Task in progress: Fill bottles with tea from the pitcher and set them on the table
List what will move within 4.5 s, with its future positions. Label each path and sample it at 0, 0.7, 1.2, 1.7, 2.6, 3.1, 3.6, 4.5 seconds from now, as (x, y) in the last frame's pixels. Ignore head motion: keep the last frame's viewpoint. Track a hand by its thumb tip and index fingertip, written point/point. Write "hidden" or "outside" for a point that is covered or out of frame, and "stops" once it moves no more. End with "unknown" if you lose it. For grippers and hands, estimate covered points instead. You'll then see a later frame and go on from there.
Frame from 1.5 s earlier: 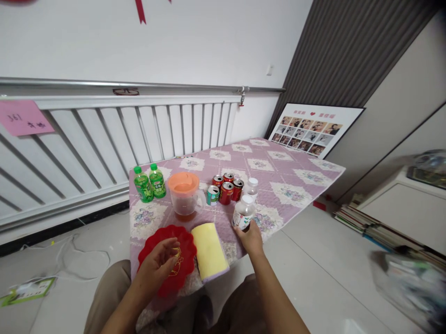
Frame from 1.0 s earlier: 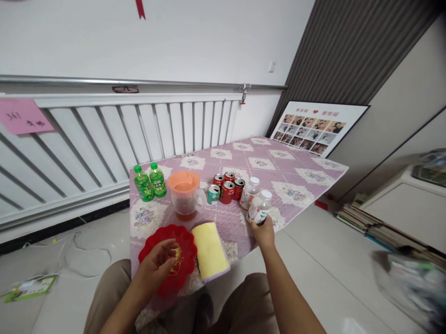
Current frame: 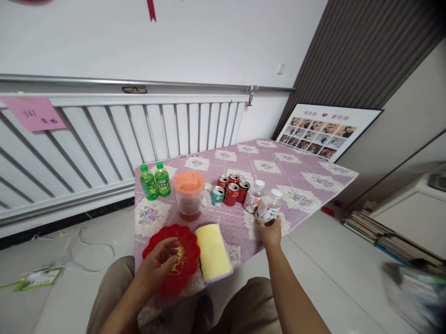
green plastic bottle: (163, 181) (163, 181) (163, 181) (164, 183) (164, 182) (160, 202) (170, 241) (176, 241)
green bottle cap: (160, 165) (160, 165) (160, 165) hidden hidden (147, 177) (160, 218) (165, 228)
left hand: (178, 254)/(177, 241) (174, 263)/(177, 245) (153, 233)/(155, 222) (167, 163)/(167, 153) (165, 170)/(167, 164) (149, 181)/(152, 166) (162, 227)/(170, 208) (173, 245)/(173, 228)
right hand: (258, 218)/(272, 212) (243, 232)/(241, 230) (238, 226)/(241, 226) (240, 226)/(241, 230) (241, 226)/(241, 229) (239, 227)/(240, 229) (239, 229)/(239, 230) (158, 233)/(170, 217)

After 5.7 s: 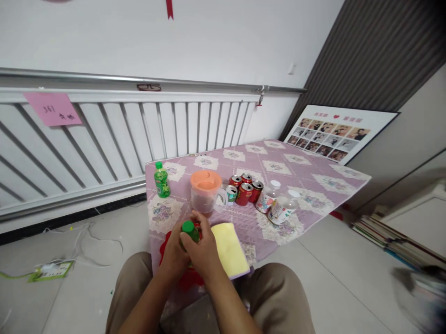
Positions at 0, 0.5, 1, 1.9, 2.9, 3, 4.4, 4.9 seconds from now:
green bottle cap: (188, 226) (188, 227) (188, 226) (188, 225) (250, 234) (249, 236) (245, 240) (246, 240)
right hand: (184, 234)/(189, 215) (184, 235)/(190, 216) (183, 235)/(190, 219) (185, 233)/(186, 219) (250, 237)/(247, 231) (251, 240)/(248, 235) (245, 241)/(241, 238) (245, 243)/(243, 233)

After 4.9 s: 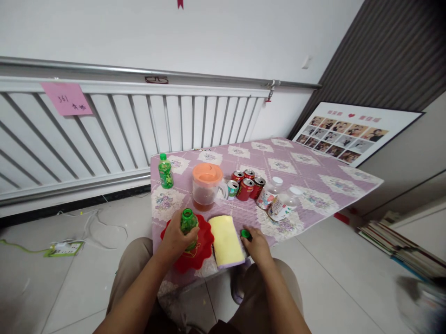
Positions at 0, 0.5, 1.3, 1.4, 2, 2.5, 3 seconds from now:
green plastic bottle: (189, 228) (187, 224) (188, 224) (189, 224) (189, 227) (189, 226) (185, 220)
green bottle cap: (245, 233) (245, 233) (247, 231) (247, 230) (175, 204) (172, 205) (172, 205)
left hand: (195, 226)/(190, 212) (193, 220)/(187, 205) (194, 224)/(187, 204) (195, 224)/(188, 204) (194, 237)/(188, 213) (195, 237)/(187, 212) (190, 229)/(185, 207)
right hand: (243, 236)/(242, 227) (242, 236)/(242, 227) (245, 233)/(244, 231) (244, 230)/(243, 228) (179, 209)/(174, 205) (184, 207)/(180, 202) (227, 186)/(229, 187)

